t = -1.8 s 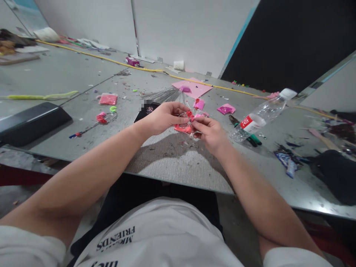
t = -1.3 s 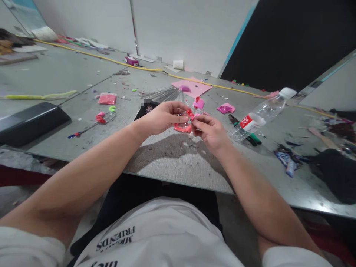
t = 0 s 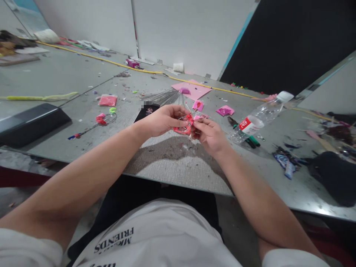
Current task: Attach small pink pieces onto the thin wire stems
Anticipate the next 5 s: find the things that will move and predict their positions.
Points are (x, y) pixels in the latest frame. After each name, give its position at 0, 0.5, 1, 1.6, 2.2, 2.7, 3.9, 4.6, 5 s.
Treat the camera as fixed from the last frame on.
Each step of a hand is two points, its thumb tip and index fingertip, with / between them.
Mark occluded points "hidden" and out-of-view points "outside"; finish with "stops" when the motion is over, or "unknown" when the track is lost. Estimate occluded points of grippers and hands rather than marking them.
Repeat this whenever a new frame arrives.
left hand: (190, 125)/(191, 118) (189, 126)/(190, 118) (189, 126)/(190, 118) (188, 124)/(190, 117) (186, 118)/(187, 112) (186, 121)/(186, 116) (185, 119)/(188, 111) (188, 121)/(188, 120) (187, 122)/(189, 117)
right hand: (193, 122)/(193, 126) (193, 123)/(193, 126) (192, 123)/(192, 126) (192, 122)/(192, 125) (190, 123)/(190, 126) (186, 126)/(188, 131) (195, 121)/(191, 120) stops

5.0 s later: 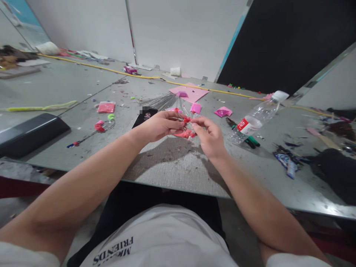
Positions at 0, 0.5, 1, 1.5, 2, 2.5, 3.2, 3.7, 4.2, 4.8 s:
thin wire stem with red-pink clay buds: (186, 121) (182, 143) (179, 156) stops
small coral-pink clay packet: hidden (160, 118) (160, 118) (160, 118) (165, 117) (164, 120) (185, 125) stops
left hand: (184, 126)/(186, 120) (180, 145)/(185, 140) (177, 154)/(183, 152) (181, 134)/(183, 133) (167, 119)/(171, 117) (163, 122)/(164, 119) (188, 129)/(186, 126) (190, 134)/(190, 126) (186, 132)/(185, 127) (188, 132)/(188, 126)
right hand: (193, 124)/(191, 123) (199, 121)/(199, 123) (195, 123)/(197, 126) (194, 126)/(193, 129) (192, 133)/(193, 134) (191, 132)/(192, 134) (188, 128)/(188, 127) (189, 127)/(189, 128) (201, 118)/(198, 125) (189, 128)/(188, 128)

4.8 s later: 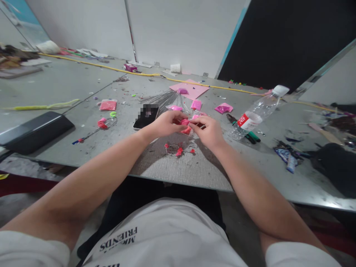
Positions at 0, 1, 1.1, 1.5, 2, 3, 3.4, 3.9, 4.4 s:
thin wire stem with red-pink clay buds: (180, 151) (180, 151) (180, 151) (180, 151) (180, 151) (180, 151) (180, 151) (179, 151) (174, 142)
small coral-pink clay packet: (185, 122) (180, 131) (179, 129) (180, 125) (179, 127) (177, 132) (176, 131) (181, 118) hidden
left hand: (188, 128)/(189, 122) (183, 127)/(185, 128) (182, 126)/(183, 126) (183, 130)/(183, 125) (190, 123)/(188, 128) (170, 131)/(169, 133) (176, 133)/(169, 132) (182, 122)/(178, 123) (177, 118)/(175, 113)
right hand: (189, 124)/(188, 124) (194, 120)/(193, 122) (197, 117)/(196, 120) (188, 127)/(189, 129) (188, 125)/(186, 125) (191, 148)/(192, 149) (199, 154)/(201, 152) (195, 153)/(198, 151) (189, 146)/(193, 145)

